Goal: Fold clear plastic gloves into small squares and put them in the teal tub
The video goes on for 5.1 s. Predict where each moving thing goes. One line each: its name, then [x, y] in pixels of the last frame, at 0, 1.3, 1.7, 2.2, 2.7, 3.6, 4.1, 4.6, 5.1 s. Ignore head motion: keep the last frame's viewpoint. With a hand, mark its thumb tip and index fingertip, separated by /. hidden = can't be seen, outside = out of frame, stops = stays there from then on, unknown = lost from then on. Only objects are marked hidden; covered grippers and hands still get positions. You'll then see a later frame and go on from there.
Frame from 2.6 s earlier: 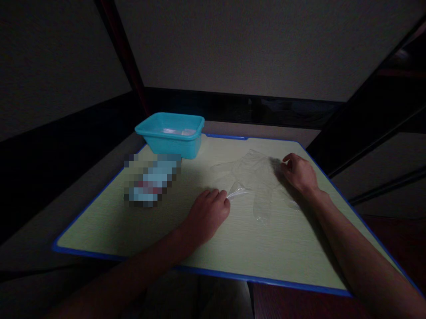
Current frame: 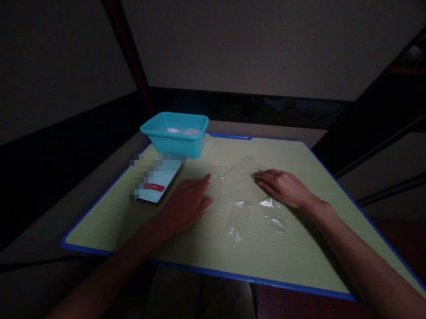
clear plastic glove: [242, 188] [245, 189] [246, 189] [244, 184] [243, 189] [233, 189] [236, 187] [231, 186] [234, 185]
left hand: [209, 200]/[211, 178] [241, 196]/[232, 176] [241, 194]/[236, 175] [254, 229]/[257, 205] [245, 256]/[257, 220] [248, 280]/[251, 234] [253, 237]/[254, 223] [254, 238]/[259, 207] [257, 239]/[260, 208]
right hand: [258, 183]/[250, 179] [249, 172]/[242, 161] [287, 245]/[268, 208] [281, 235]/[269, 232] [278, 234]/[276, 238] [241, 193]/[240, 196] [256, 185]/[252, 187] [237, 189]/[231, 183] [269, 211]/[255, 194]

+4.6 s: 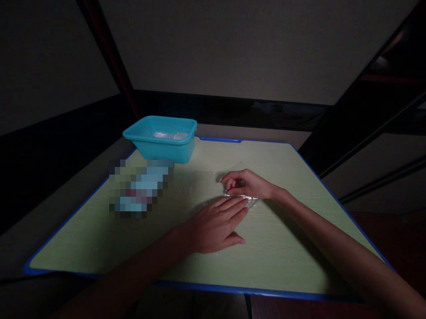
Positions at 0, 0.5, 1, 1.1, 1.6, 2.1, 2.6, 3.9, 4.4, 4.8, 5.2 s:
clear plastic glove: [220, 191] [223, 189] [225, 188] [225, 188] [227, 188] [228, 202] [230, 210] [227, 199] [226, 198] [225, 197] [217, 211]
left hand: [244, 244]/[248, 211] [247, 245]/[249, 213] [245, 243]/[247, 211] [245, 241]/[247, 211] [243, 244]/[248, 212] [225, 264]/[240, 227] [223, 203]/[224, 206] [243, 244]/[247, 214] [245, 262]/[247, 221] [244, 257]/[248, 218] [194, 178]/[196, 173]
right hand: [226, 194]/[220, 188] [258, 215]/[244, 198] [267, 237]/[252, 208] [271, 234]/[255, 207] [284, 216]/[272, 192] [289, 237]/[272, 214] [276, 218]/[266, 217] [252, 264]/[235, 218] [268, 241]/[257, 204] [276, 232]/[267, 197] [244, 214]/[232, 189]

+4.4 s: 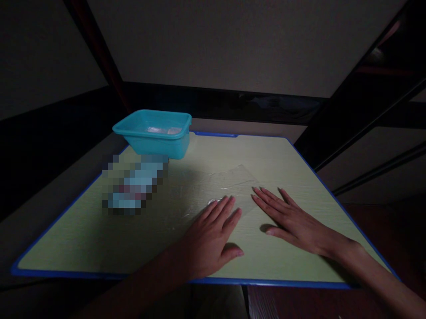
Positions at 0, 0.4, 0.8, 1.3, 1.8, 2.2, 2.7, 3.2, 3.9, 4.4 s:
clear plastic glove: [222, 192] [221, 192] [213, 206] [211, 205] [211, 205] [215, 208] [215, 203] [216, 208] [218, 202] [220, 201]
left hand: [240, 254]/[243, 214] [240, 250]/[244, 212] [190, 173]/[191, 168] [192, 170]/[194, 173] [211, 194]/[210, 194] [221, 197]/[222, 177] [211, 180]/[213, 172] [208, 206]/[207, 204] [205, 188]/[208, 194] [194, 181]/[199, 180]
right hand: [263, 233]/[252, 197] [271, 224]/[262, 191] [239, 208]/[228, 183] [231, 216]/[221, 191] [231, 217]/[223, 195] [232, 215]/[224, 194] [245, 193]/[235, 185] [223, 226]/[214, 204] [251, 184]/[254, 172] [255, 195]/[256, 184]

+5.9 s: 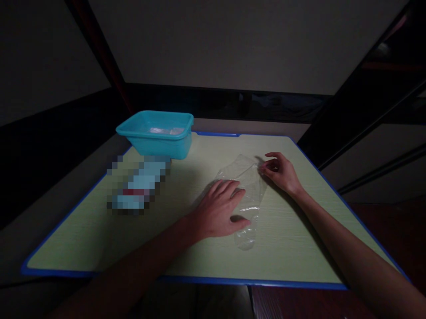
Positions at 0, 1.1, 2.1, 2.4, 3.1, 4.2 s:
clear plastic glove: [242, 186] [237, 193] [239, 188] [238, 189] [238, 188] [235, 197]
left hand: [248, 222]/[245, 194] [234, 157]/[238, 153] [239, 153]/[238, 153] [238, 152]/[237, 152] [239, 149]/[238, 148] [216, 173]/[216, 172]
right hand: [259, 168]/[264, 157] [266, 170]/[268, 156] [262, 173]/[269, 157] [257, 180]/[264, 156] [255, 187]/[274, 150] [258, 186]/[261, 186]

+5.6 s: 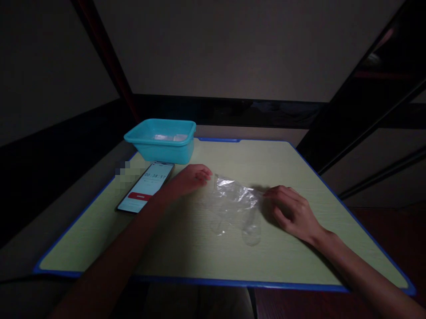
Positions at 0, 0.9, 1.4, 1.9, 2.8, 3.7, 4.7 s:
left hand: [206, 183]/[211, 180] [219, 176]/[221, 177] [217, 174]/[219, 176] [212, 173]/[218, 175] [237, 203]/[234, 182] [222, 171]/[220, 173] [212, 169]/[214, 166]
right hand: [274, 206]/[260, 203] [265, 193]/[261, 194] [268, 195]/[261, 198] [273, 199]/[261, 197] [239, 215]/[241, 188] [252, 181]/[248, 184] [221, 176]/[221, 175]

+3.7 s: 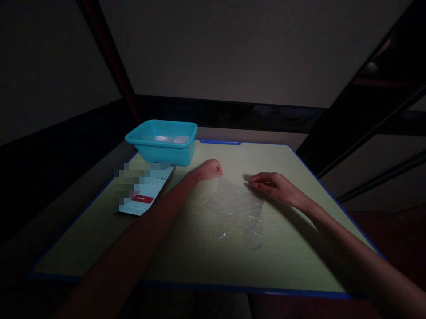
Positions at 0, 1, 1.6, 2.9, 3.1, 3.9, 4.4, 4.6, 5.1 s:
clear plastic glove: [236, 207] [236, 206] [237, 206] [236, 191] [235, 191] [235, 189] [235, 177] [235, 171] [236, 149]
left hand: [223, 173]/[220, 175] [213, 172]/[215, 169] [216, 172]/[217, 170] [216, 180]/[216, 181] [215, 180]/[216, 178] [228, 162]/[226, 162] [223, 156]/[219, 157] [221, 154]/[218, 154] [221, 146]/[214, 147]
right hand: [253, 185]/[249, 187] [221, 178]/[222, 178] [224, 176]/[223, 177] [233, 163]/[236, 162] [232, 169]/[236, 162] [249, 186]/[251, 182] [248, 170]/[254, 170] [247, 162]/[255, 161] [253, 146]/[260, 147]

